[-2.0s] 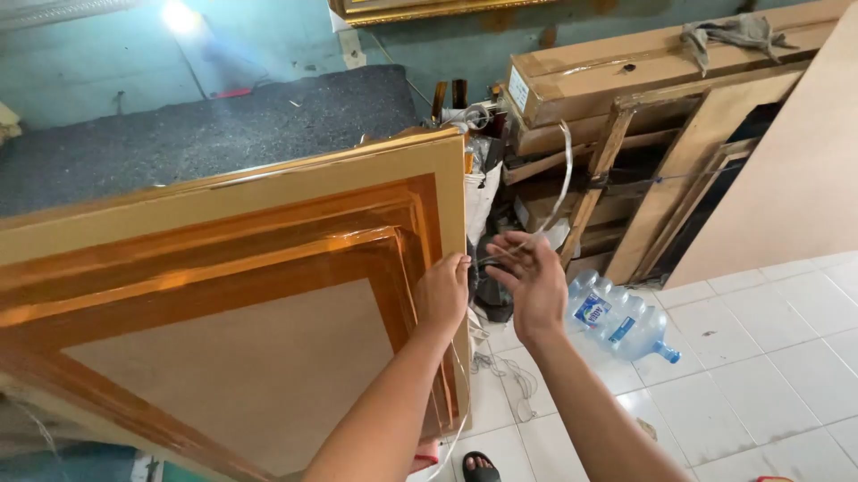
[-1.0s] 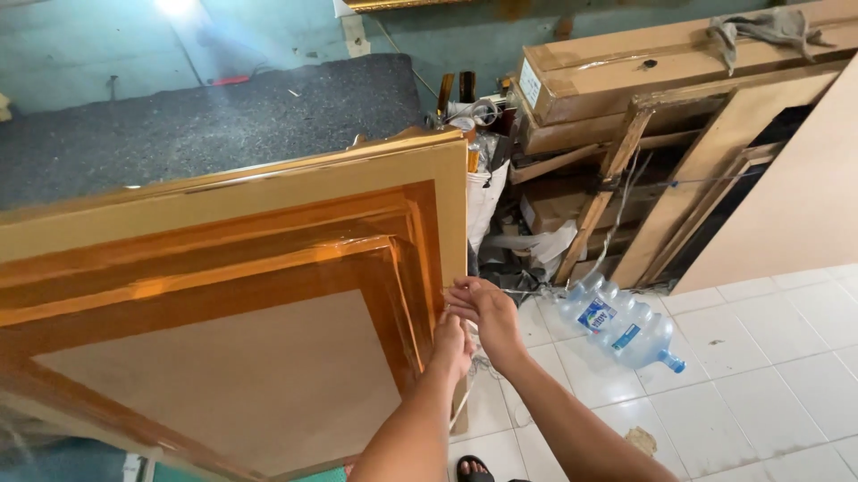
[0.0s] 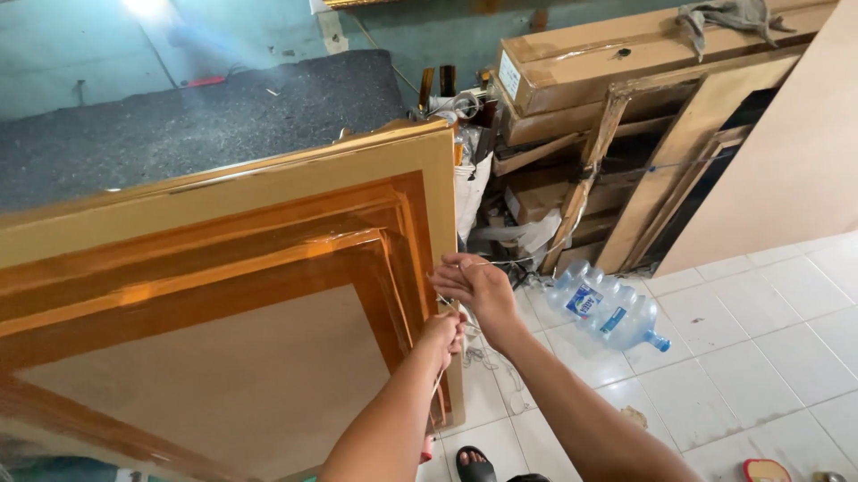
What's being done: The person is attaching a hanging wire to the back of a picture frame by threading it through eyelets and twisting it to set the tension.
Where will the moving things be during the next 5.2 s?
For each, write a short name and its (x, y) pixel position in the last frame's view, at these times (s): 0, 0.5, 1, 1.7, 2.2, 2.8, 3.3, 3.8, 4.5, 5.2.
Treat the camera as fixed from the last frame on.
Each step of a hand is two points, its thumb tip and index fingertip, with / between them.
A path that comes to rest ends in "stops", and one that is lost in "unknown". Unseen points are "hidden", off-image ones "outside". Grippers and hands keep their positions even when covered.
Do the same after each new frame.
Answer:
thin silver hanging wire: (449, 304) (446, 296) (439, 321) (399, 322) (394, 327) (405, 318) (421, 318) (389, 353) (449, 311) (445, 306)
left hand: (457, 315)/(467, 318) (445, 300)/(455, 307) (400, 398)/(392, 380) (144, 237)/(151, 210) (111, 232)/(96, 228) (128, 233)/(142, 212) (432, 357)/(413, 273) (523, 276)/(518, 282) (451, 328)/(464, 332) (446, 313)/(449, 311)
right hand: (466, 261)/(446, 256) (488, 250)/(467, 246) (486, 222)/(461, 215) (476, 215)/(451, 206) (465, 222)/(441, 217) (482, 224)/(458, 215) (486, 219)/(479, 209) (477, 257)/(472, 246) (461, 276)/(446, 282) (460, 278)/(443, 285)

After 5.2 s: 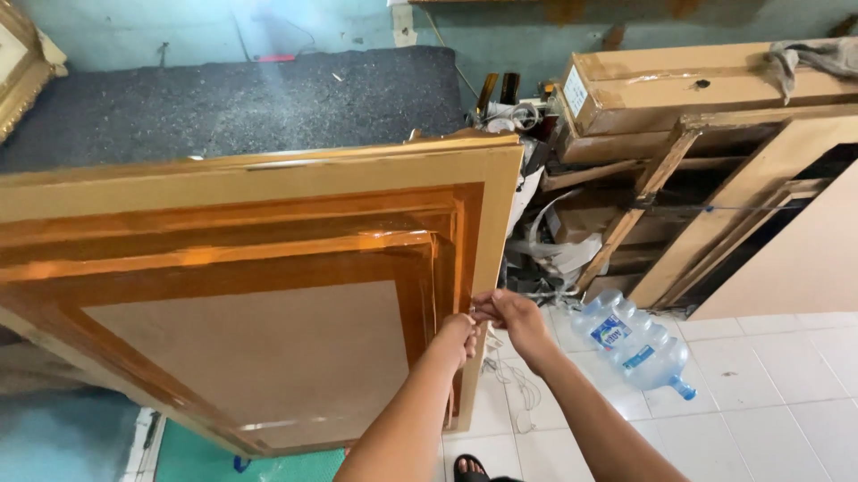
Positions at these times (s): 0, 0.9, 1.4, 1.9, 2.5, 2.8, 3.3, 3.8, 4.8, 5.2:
left hand: (471, 322)/(474, 321) (486, 325)/(470, 323) (473, 344)/(479, 318) (462, 343)/(474, 315) (464, 349)/(474, 317) stops
right hand: (496, 293)/(477, 297) (637, 316)/(637, 326) (585, 360)/(613, 343) (516, 348)/(511, 378) (508, 357)/(515, 387) (516, 347)/(516, 376) (513, 359)/(500, 350) (504, 352)/(493, 346) (503, 351)/(487, 337) (499, 354)/(487, 343)

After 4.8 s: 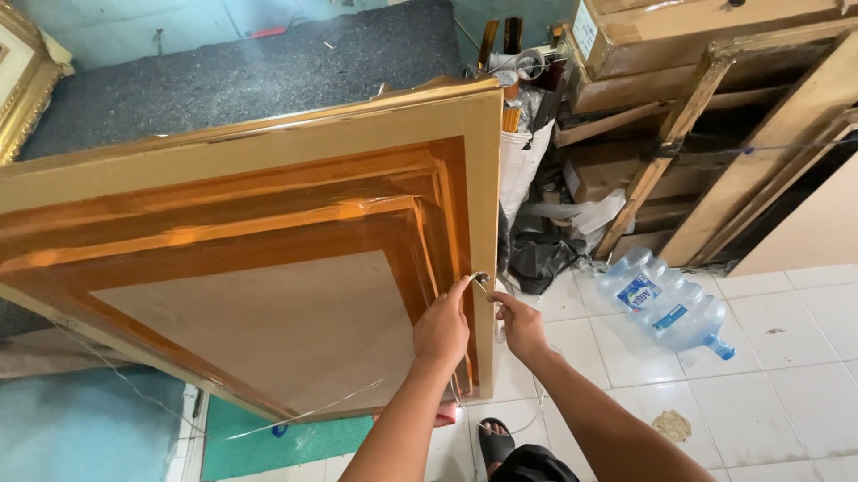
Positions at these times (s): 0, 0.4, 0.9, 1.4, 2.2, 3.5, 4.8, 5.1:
thin silver hanging wire: (479, 283) (478, 281) (479, 283) (478, 280) (481, 275) (462, 272) (465, 280) (466, 280)
left hand: (457, 312)/(465, 279) (459, 313)/(467, 279) (459, 313)/(467, 279) (458, 312)/(468, 278) (462, 309)/(470, 278) (463, 286)/(462, 289) (431, 246)/(425, 264) (428, 252)/(420, 262)
right hand: (509, 312)/(492, 299) (505, 316)/(492, 305) (497, 307)/(488, 302) (497, 300)/(487, 298) (495, 296)/(498, 283) (495, 281)/(498, 275) (492, 302)/(486, 297) (495, 299)/(491, 305)

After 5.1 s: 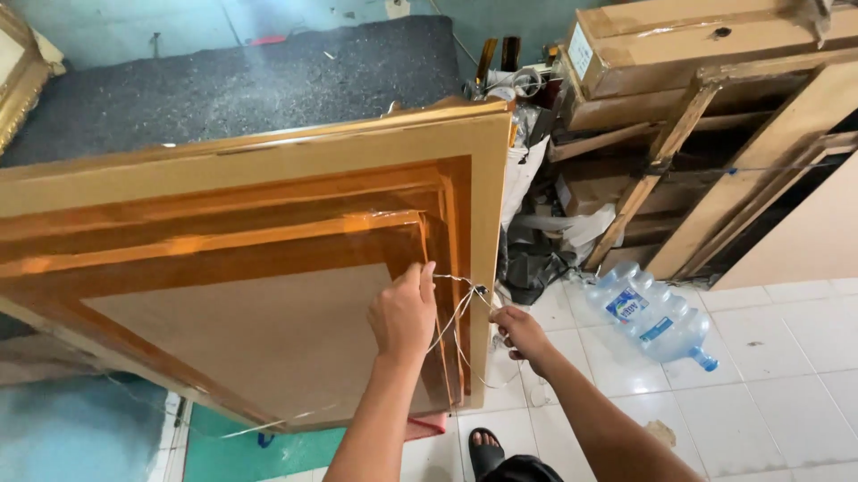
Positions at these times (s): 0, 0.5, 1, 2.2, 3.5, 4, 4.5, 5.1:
thin silver hanging wire: (466, 296) (459, 293) (462, 290) (463, 285) (470, 319) (469, 284) (468, 291) (459, 313)
left hand: (433, 269)/(423, 278) (432, 253)/(431, 269) (448, 213)/(451, 268) (456, 281)/(455, 272) (450, 281)/(470, 302) (466, 263)/(474, 279) (459, 285)/(446, 296) (465, 303)/(469, 297)
right hand: (494, 314)/(490, 320) (482, 304)/(482, 311) (484, 285)/(479, 294) (513, 158)/(488, 163) (574, 323)/(562, 309) (566, 332)/(557, 316) (475, 293)/(476, 310) (485, 325)/(482, 323)

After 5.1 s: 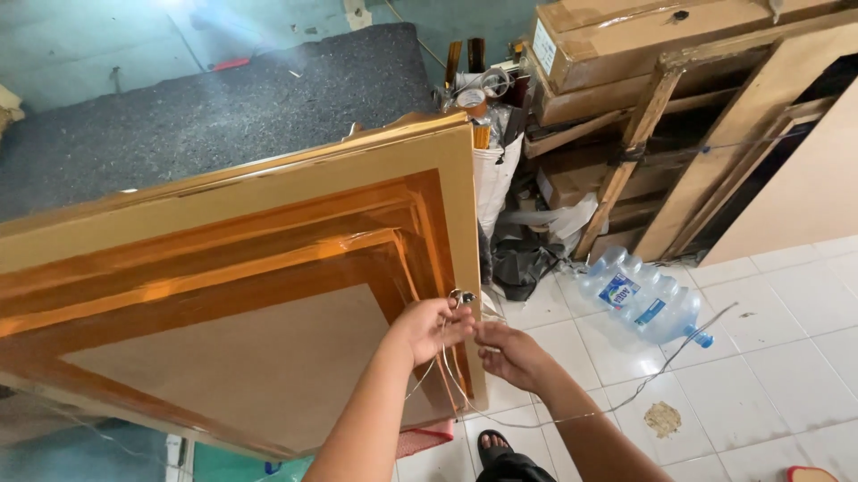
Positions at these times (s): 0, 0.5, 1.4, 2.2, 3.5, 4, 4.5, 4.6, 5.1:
thin silver hanging wire: (449, 321) (457, 302) (452, 299) (455, 304) (457, 307) (459, 310) (460, 299) stops
left hand: (454, 312)/(457, 304) (446, 302)/(453, 305) (446, 291)/(458, 303) (454, 316)/(450, 330) (457, 313)/(460, 309) (459, 320)/(457, 320) (459, 298)/(460, 296) (454, 294)/(457, 293) (449, 312)/(454, 306)
right hand: (477, 330)/(474, 328) (614, 329)/(611, 339) (465, 319)/(463, 315) (462, 295)/(460, 303) (462, 287)/(466, 302) (462, 286)/(462, 301) (472, 282)/(466, 297) (475, 281)/(468, 295) (497, 313)/(484, 332)

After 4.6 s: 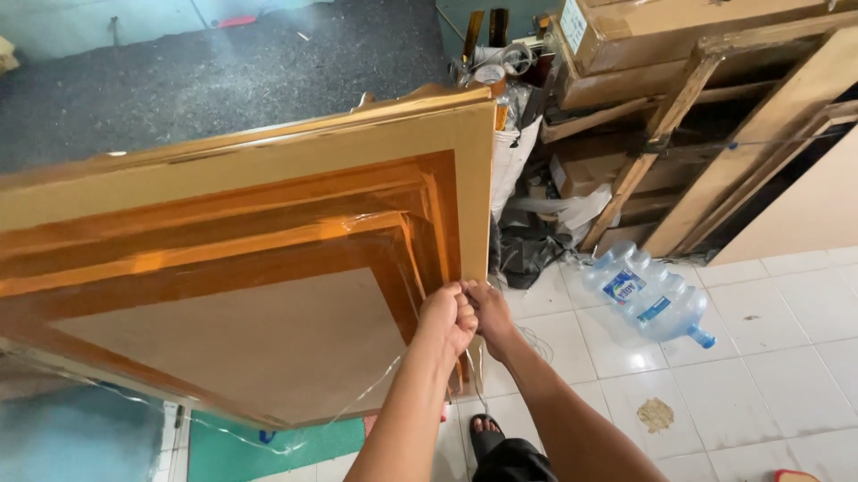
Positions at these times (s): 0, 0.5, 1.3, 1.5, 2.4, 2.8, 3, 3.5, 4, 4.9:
thin silver hanging wire: (463, 288) (459, 291) (458, 295) (458, 292) (500, 236) (548, 258) (554, 257) (489, 283) (479, 287) (471, 290)
left hand: (460, 286)/(463, 285) (455, 305)/(460, 298) (456, 310)/(459, 303) (453, 306)/(458, 300) (497, 235)/(500, 258) (547, 261)/(552, 263) (503, 239)/(526, 204) (468, 236)/(505, 184) (453, 286)/(459, 292) (475, 308)/(475, 311)
right hand: (483, 274)/(475, 288) (503, 308)/(489, 327) (470, 311)/(469, 310) (484, 278)/(489, 275) (753, 47)/(722, 68) (524, 258)/(519, 249) (501, 259)/(498, 249) (543, 228)/(540, 250) (568, 239)/(571, 264) (556, 266)/(539, 263)

